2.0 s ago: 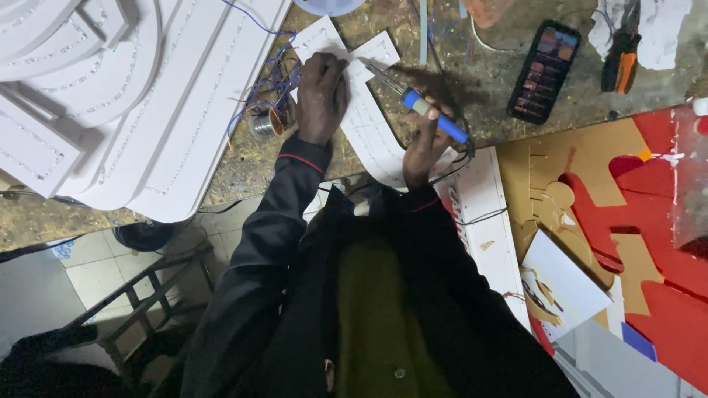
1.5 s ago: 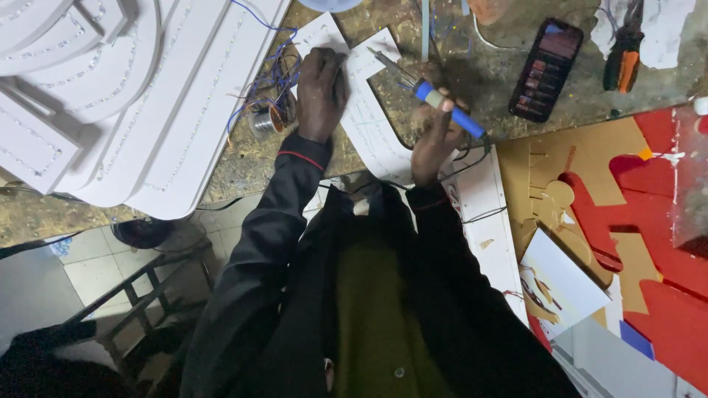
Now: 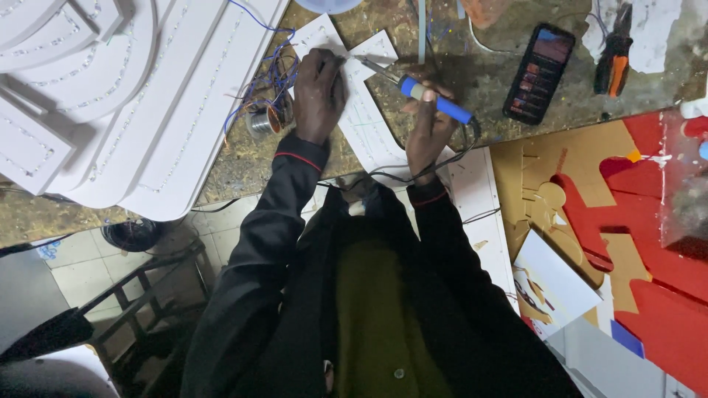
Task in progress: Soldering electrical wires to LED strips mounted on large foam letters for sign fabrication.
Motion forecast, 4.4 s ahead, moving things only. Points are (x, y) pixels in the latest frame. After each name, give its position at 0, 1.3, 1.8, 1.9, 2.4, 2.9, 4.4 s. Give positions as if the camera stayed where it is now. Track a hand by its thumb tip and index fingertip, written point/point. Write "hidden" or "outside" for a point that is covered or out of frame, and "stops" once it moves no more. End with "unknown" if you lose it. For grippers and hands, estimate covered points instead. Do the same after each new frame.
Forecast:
blue-handled soldering iron: (418, 91) (426, 90) (428, 90) (427, 90) (444, 89) (454, 96) (420, 103)
left hand: (333, 69)/(343, 58) (330, 70)/(341, 58) (327, 78)/(336, 68) (325, 93)/(338, 80) (289, 92)/(293, 79) (271, 56)/(273, 54) (344, 66)/(351, 58)
right hand: (428, 94)/(419, 94) (441, 95)/(436, 82) (448, 98)/(440, 82) (446, 97)/(440, 83) (465, 97)/(456, 85) (475, 103)/(467, 88) (435, 111)/(437, 98)

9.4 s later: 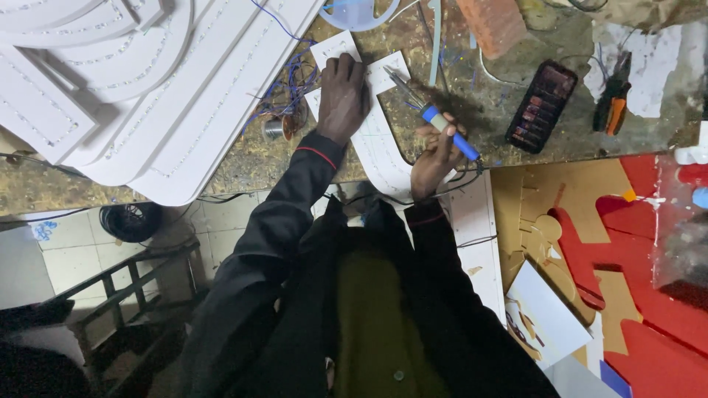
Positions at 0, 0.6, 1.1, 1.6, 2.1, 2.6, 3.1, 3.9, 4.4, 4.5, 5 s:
blue wire piece: (279, 22) (279, 22) (248, 6) (315, 41) (356, 71) (364, 67) (364, 68) stops
left hand: (363, 88)/(362, 74) (333, 55)/(330, 25) (282, 51)/(282, 31) (310, 43)/(314, 43) (352, 70)/(352, 70) (356, 68)/(353, 75) stops
right hand: (452, 128)/(443, 119) (454, 129)/(448, 116) (456, 130)/(447, 117) (454, 129)/(446, 115) (453, 130)/(444, 117) (442, 128)/(436, 114) (436, 125)/(432, 111) (437, 127)/(433, 112) (443, 126)/(438, 112) (444, 126)/(437, 112) (437, 127)/(436, 115)

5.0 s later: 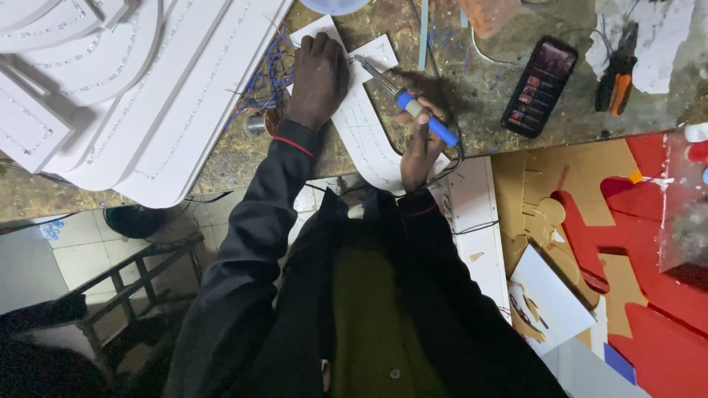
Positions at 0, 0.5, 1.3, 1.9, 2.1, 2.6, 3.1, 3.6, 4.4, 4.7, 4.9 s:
blue-handled soldering iron: (413, 106) (411, 104) (415, 105) (416, 106) (418, 105) (419, 105) (419, 107) (421, 104) (381, 110) (391, 114) (404, 116)
white foam letter t: (357, 113) (357, 112) (357, 112) (357, 112) (358, 113) (359, 112) (359, 113) (358, 115) (352, 112) (359, 111) (370, 107)
blue wire piece: (348, 60) (347, 58) (347, 57) (348, 58) (349, 58) (349, 59) (349, 62) (343, 66) (322, 76) stops
left hand: (343, 58)/(338, 60) (343, 54)/(338, 59) (345, 55)/(339, 59) (344, 59)/(339, 60) (345, 63)/(339, 60) (344, 64)/(341, 58) (342, 62)/(340, 58) (347, 68)/(342, 44) (307, 98)/(302, 76) (299, 89)/(293, 67) (299, 83)/(292, 63)
right hand: (424, 116)/(424, 103) (423, 115)/(419, 99) (428, 117)/(422, 99) (430, 116)/(423, 99) (430, 116)/(425, 100) (432, 116)/(427, 100) (433, 116)/(427, 100) (429, 118)/(432, 95) (348, 150)/(360, 125) (360, 150)/(366, 131) (367, 153)/(377, 130)

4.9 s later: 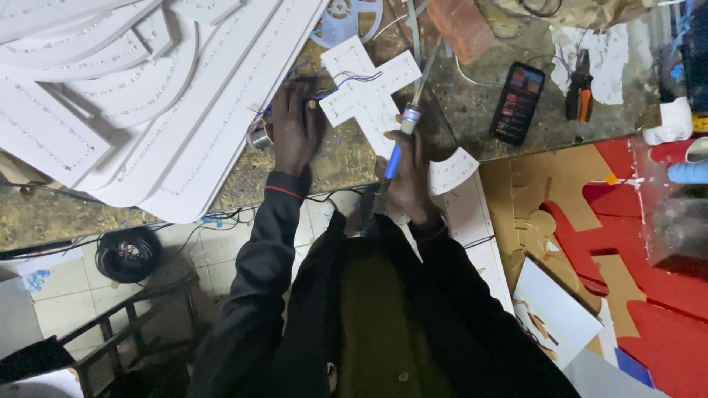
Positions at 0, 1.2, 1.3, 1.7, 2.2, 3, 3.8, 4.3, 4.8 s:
blue-handled soldering iron: (408, 122) (416, 76) (422, 70) (467, 40) (439, 45) (362, 92) (411, 107) (434, 125) (391, 110)
white foam letter t: (378, 115) (390, 49) (396, 30) outside outside stops
white foam letter P: (39, 13) (39, 13) (39, 13) (39, 13) (39, 13) (39, 13) (81, 3) (379, 66) (377, 87)
left hand: (314, 101)/(307, 85) (376, 94)/(379, 95) (374, 71)/(379, 75) outside (331, 16)/(346, 3) (203, 62)/(215, 45) (236, 41)/(252, 66) (363, 168)/(371, 176) (354, 188)/(356, 198)
right hand: (376, 158)/(386, 134) (374, 108)/(389, 88) (384, 104)/(399, 84) (421, 77)/(444, 50) (403, 89)/(419, 66) (353, 118)/(351, 105) (394, 129)/(395, 115) (400, 138)/(409, 131) (390, 144)/(374, 128)

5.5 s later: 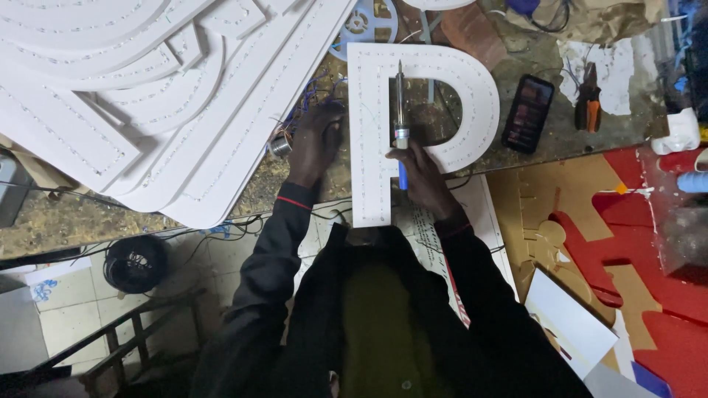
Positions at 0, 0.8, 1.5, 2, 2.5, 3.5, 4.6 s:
blue-handled soldering iron: (402, 138) (403, 138) (372, 116) (370, 146) (372, 157) (359, 111) (403, 110)
white foam letter P: (398, 122) (401, 131) (398, 136) (396, 153) (398, 159) (397, 157) (392, 155)
left hand: (338, 124)/(345, 113) (339, 106)/(343, 104) (343, 113)/(344, 111) (339, 119)/(340, 116) (337, 115)/(340, 113) (344, 128)/(345, 125) (325, 119)/(333, 114)
right hand: (396, 178)/(391, 158) (386, 187)/(391, 155) (343, 155)/(354, 132) (350, 187)/(352, 166) (350, 196)/(355, 177) (357, 126)/(356, 130) (391, 133)/(389, 132)

